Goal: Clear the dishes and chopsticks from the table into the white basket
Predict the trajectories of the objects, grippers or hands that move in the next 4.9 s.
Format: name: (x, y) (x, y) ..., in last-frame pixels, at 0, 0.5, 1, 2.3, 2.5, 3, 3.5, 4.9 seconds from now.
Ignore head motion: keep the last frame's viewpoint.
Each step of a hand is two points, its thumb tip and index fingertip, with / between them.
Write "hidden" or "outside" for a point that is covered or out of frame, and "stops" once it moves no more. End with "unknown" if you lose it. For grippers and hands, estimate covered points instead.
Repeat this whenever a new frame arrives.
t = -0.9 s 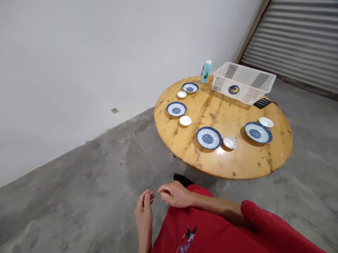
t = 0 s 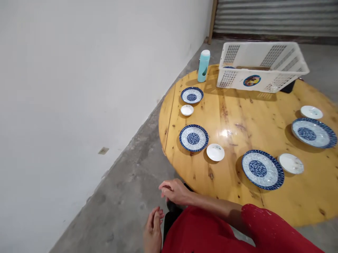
blue and white patterned plate: (192, 96) (192, 96) (192, 96) (192, 95) (191, 91) (193, 122) (193, 138) (175, 143)
left hand: (158, 211)/(159, 209) (137, 164)/(142, 164) (148, 133)/(152, 135) (182, 94)/(183, 95) (182, 91)/(181, 92) (183, 111)/(180, 113) (185, 126)/(181, 128) (173, 130)/(171, 130)
right hand: (164, 190)/(158, 191) (153, 170)/(151, 168) (158, 149)/(157, 149) (170, 127)/(171, 129) (173, 129)/(174, 130) (191, 131)/(190, 133) (192, 149)/(188, 152) (170, 151)/(167, 152)

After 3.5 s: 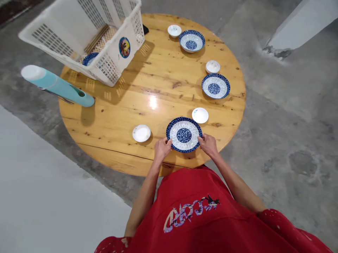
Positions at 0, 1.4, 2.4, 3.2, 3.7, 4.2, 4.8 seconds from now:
blue and white patterned plate: (184, 134) (189, 156) (272, 162) (237, 93) (219, 84) (213, 87) (214, 87)
left hand: (171, 140)/(171, 145) (175, 156)/(173, 160) (259, 161)/(257, 165) (229, 95)/(229, 102) (214, 89)/(212, 94) (210, 87)/(207, 94) (209, 89)/(206, 93)
right hand: (199, 137)/(200, 142) (202, 163)/(201, 166) (293, 170)/(285, 172) (254, 89)/(253, 94) (234, 78)/(235, 80) (225, 80)/(221, 76) (226, 78)/(223, 82)

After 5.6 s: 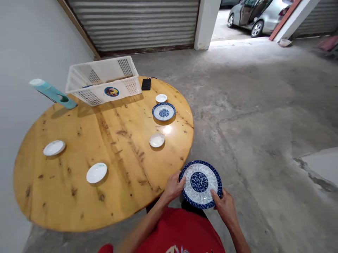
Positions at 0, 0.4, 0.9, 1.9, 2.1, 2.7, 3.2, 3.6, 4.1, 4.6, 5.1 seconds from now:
blue and white patterned plate: (200, 183) (216, 169) (192, 123) (163, 110) (162, 110) (163, 111) (162, 110) (171, 110) (178, 104) (182, 94) (185, 70)
left hand: (184, 177)/(184, 179) (200, 166)/(199, 167) (180, 126)/(180, 128) (157, 115)/(158, 120) (156, 115)/(156, 121) (156, 115)/(155, 121) (158, 110)/(158, 116) (167, 109)/(165, 114) (175, 105)/(172, 110) (178, 94)/(174, 100) (182, 68)/(178, 73)
right hand: (211, 191)/(211, 191) (228, 174)/(228, 176) (200, 122)/(202, 125) (168, 104)/(167, 104) (167, 104)/(164, 102) (167, 105)/(164, 102) (167, 106)/(166, 107) (175, 105)/(174, 106) (181, 98)/(180, 99) (186, 89)/(182, 91) (188, 66)/(185, 70)

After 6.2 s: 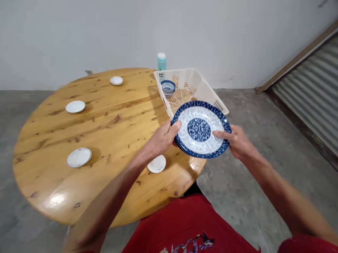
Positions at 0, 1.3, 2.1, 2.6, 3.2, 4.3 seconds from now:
blue and white patterned plate: (200, 129) (189, 109) (187, 112) (187, 111) (187, 112) (187, 115)
left hand: (180, 123)/(180, 131) (179, 114)/(177, 114) (178, 116)/(175, 117) unknown
right hand: (214, 134)/(212, 130) (194, 112)/(194, 109) (193, 115)/(192, 113) stops

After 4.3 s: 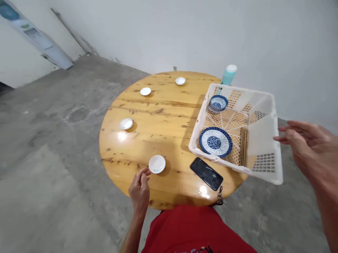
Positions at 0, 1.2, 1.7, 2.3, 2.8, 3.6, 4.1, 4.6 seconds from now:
left hand: (144, 175)/(147, 170) (103, 228)/(112, 221) (97, 236)/(106, 228) (9, 246)/(27, 236) (28, 189)/(43, 186) (56, 121)/(64, 123) (64, 94)/(71, 97) (94, 79)/(98, 83)

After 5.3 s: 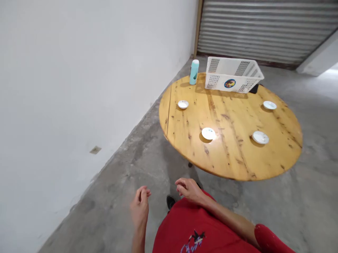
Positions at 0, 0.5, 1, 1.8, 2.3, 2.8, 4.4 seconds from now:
small white saucer: (183, 105) (183, 105) (183, 105) (198, 120) (209, 131) (208, 133) (229, 192)
left hand: (146, 188)/(147, 187) (159, 145)/(161, 148) (169, 112)/(170, 114) unknown
right hand: (180, 186)/(175, 186) (174, 154)/(171, 154) (178, 136)/(177, 136) (184, 133)/(184, 132) (193, 140)/(192, 140) (195, 142)/(194, 143) (237, 200)/(230, 198)

